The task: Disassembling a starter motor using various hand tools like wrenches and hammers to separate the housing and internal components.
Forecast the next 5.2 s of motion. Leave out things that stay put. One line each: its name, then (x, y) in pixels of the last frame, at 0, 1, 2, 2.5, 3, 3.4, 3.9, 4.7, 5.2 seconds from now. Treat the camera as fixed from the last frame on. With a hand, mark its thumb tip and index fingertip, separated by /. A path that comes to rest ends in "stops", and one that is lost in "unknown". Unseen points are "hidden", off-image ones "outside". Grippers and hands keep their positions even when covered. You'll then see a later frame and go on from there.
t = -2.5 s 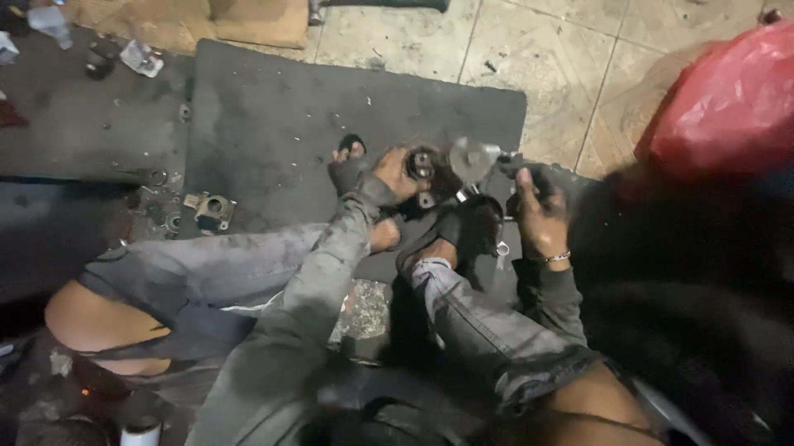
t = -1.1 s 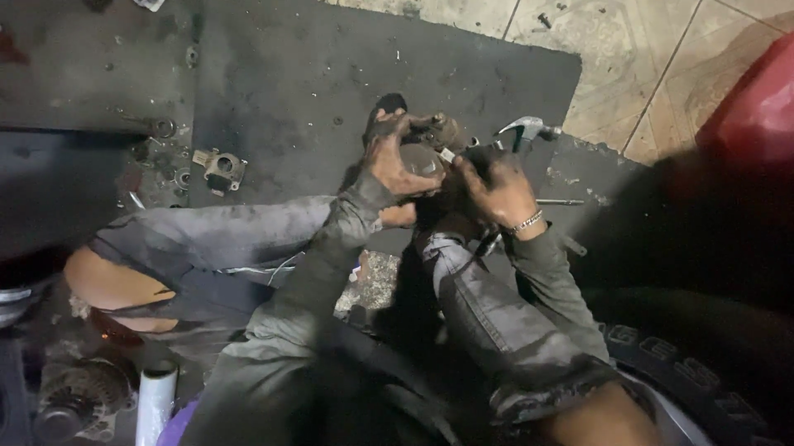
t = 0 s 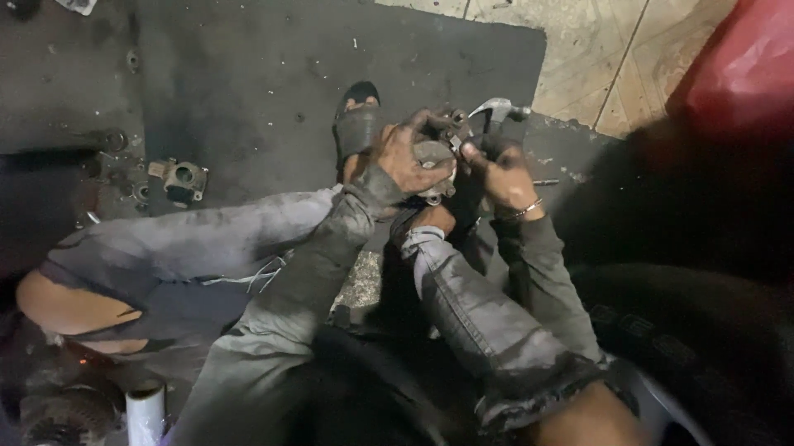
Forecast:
starter motor: (438, 164) (456, 155) (452, 167) (453, 167) (447, 166) stops
hacksaw blade: (478, 156) (539, 191) (542, 159) (524, 157) (518, 160) (512, 157) (507, 161) (506, 164) (490, 156)
left hand: (457, 161)/(448, 122) (470, 121)/(446, 114) (458, 138)/(452, 132) (454, 139)/(455, 135) (447, 136)/(439, 140) (450, 132)/(446, 132) (446, 135)/(429, 137) (446, 132)/(435, 139) (450, 130)/(442, 130)
right hand: (462, 146)/(466, 147) (486, 140)/(493, 129) (483, 153)/(495, 137) (475, 163)/(489, 143) (468, 162)/(472, 148) (481, 164)/(470, 138) (493, 160)/(474, 149) (492, 160)/(486, 143) (470, 138)/(472, 144)

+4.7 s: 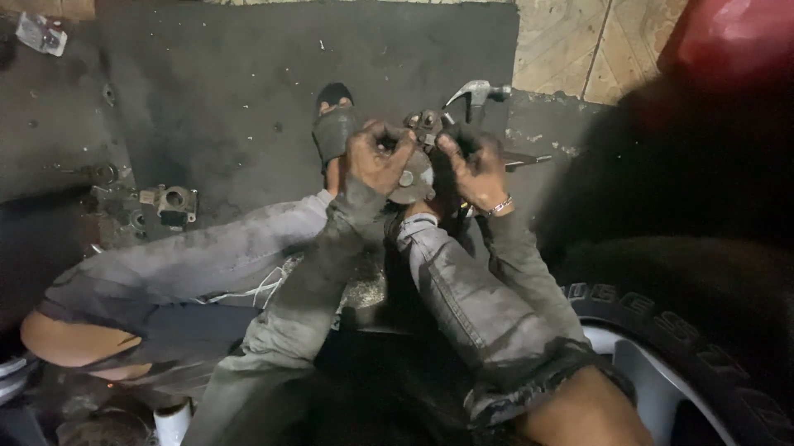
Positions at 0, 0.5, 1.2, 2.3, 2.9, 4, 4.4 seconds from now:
hacksaw blade: (486, 152) (464, 147) (466, 146) (468, 144) (446, 141) (460, 149) (464, 146)
left hand: (412, 131)/(403, 138) (417, 128)/(410, 128) (413, 118)/(403, 119) (411, 130)/(409, 129) (412, 124)/(408, 126) (408, 127)/(407, 129) (422, 128)/(416, 130)
right hand: (471, 150)/(463, 133) (440, 132)/(445, 137) (441, 130)/(458, 130) (439, 146)/(452, 139) (441, 135)/(433, 138) (441, 133)/(447, 140) (467, 152)/(460, 133)

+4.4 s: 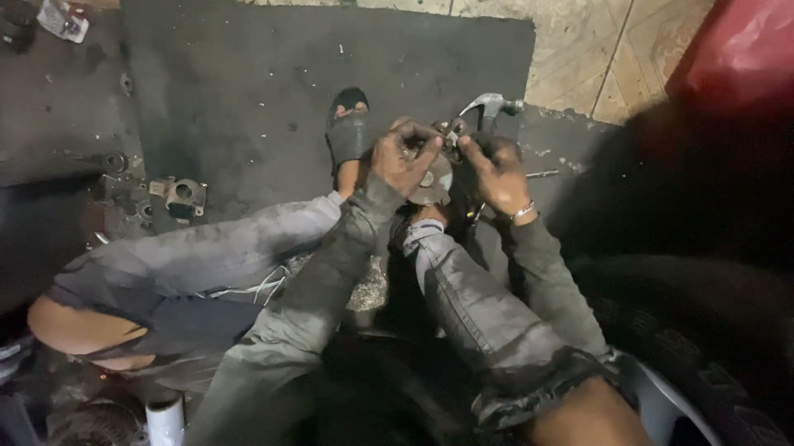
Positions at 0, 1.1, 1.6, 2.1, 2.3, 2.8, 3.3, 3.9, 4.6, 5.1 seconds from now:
starter motor: (434, 170) (438, 170) (438, 170) (438, 168) (437, 167) (438, 169) (439, 169) (444, 172) (439, 159) (447, 158)
hacksaw blade: (478, 156) (470, 175) (491, 188) (513, 195) (495, 190) (472, 171) (471, 166) (480, 178) (514, 182) (502, 170)
left hand: (442, 137)/(435, 138) (438, 132)/(430, 139) (440, 130)/(433, 138) (448, 121)/(431, 133) (446, 129)/(431, 133) (444, 130)/(433, 138) (448, 137)/(428, 133) (439, 135)/(434, 134) (457, 158)/(444, 137) (451, 151)/(441, 140)
right hand: (481, 163)/(474, 143) (454, 164)/(457, 158) (462, 167)/(461, 160) (475, 170)/(474, 161) (463, 165)/(466, 154) (463, 155)/(460, 161) (460, 150)/(455, 152) (460, 155)/(455, 156) (465, 149)/(465, 150) (461, 142)/(464, 136)

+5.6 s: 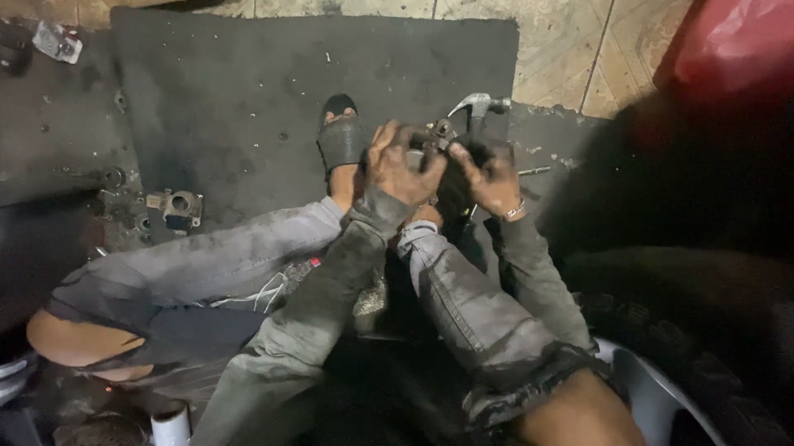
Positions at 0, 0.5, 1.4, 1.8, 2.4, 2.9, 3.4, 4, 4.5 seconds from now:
hacksaw blade: (486, 171) (502, 176) (511, 180) (479, 170) (474, 164) (510, 163) (491, 158) (496, 150) (497, 155)
left hand: (434, 149)/(427, 135) (425, 140)/(422, 139) (427, 135)/(425, 138) (434, 132)/(425, 133) (427, 136)/(419, 131) stops
right hand: (461, 162)/(451, 151) (451, 151)/(456, 139) (452, 158)/(465, 143) (448, 156)/(455, 144) (450, 150)/(473, 160) (452, 159)/(464, 141) (450, 166)/(454, 149) (450, 146)/(453, 146) (492, 154)/(462, 143)

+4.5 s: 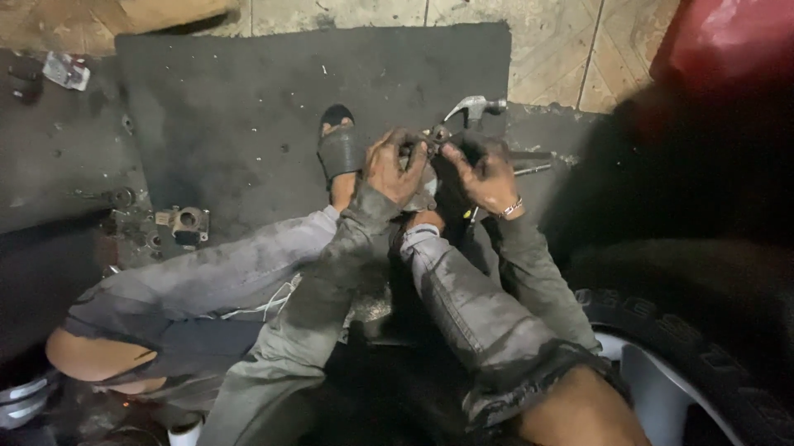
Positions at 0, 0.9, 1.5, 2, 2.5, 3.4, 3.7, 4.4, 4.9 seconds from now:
starter motor: (427, 175) (429, 170) (426, 174) (432, 176) (433, 178) (384, 196) (385, 200) (386, 204) (351, 219)
hacksaw blade: (494, 152) (457, 170) (457, 178) (486, 190) (523, 211) (488, 274) stops
T-handle socket wrench: (490, 181) (490, 181) (490, 181) (490, 181) (490, 181) (567, 172) (500, 185) (508, 188) (501, 156)
left hand: (420, 141)/(416, 139) (422, 136)/(415, 140) (418, 136)/(413, 140) (441, 144)/(419, 137) (422, 136)/(409, 121) (374, 143)/(382, 135) (379, 134)/(379, 126) (378, 134)/(361, 119) (449, 185)/(451, 159)
right hand: (488, 152)/(458, 143) (440, 156)/(440, 153) (435, 154)/(444, 145) (474, 201)/(485, 176) (471, 206)/(492, 195) (537, 221)/(536, 219) (508, 189)/(508, 179) (527, 219)/(537, 180) (530, 195)/(512, 172)

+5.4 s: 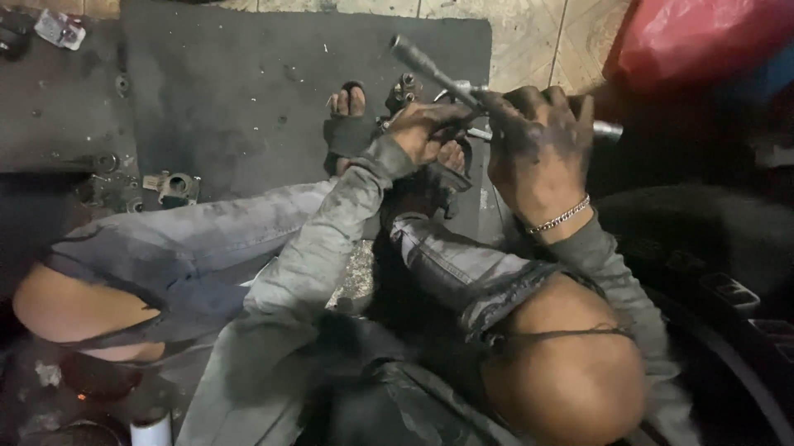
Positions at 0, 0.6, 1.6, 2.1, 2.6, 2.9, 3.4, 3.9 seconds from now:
starter motor: (403, 99) (403, 99) (403, 99) (403, 99) (415, 107) (420, 87) (445, 54) (450, 40)
T-handle socket wrench: (486, 107) (481, 105) (478, 120) (465, 117) (472, 120) (482, 109) (481, 124) (467, 90)
left hand: (462, 131)/(473, 125) (441, 129)/(462, 116) (439, 138)/(442, 128) (451, 142)/(439, 146) (438, 143)/(439, 125) (450, 142)/(449, 128) (448, 129)/(443, 119) (405, 107)/(417, 81)
right hand: (505, 136)/(489, 108) (472, 126)/(470, 103) (504, 147)/(480, 126) (460, 145)/(479, 124) (477, 138)/(464, 100) (459, 148)/(463, 85) (459, 150)/(503, 113) (410, 152)/(409, 129)

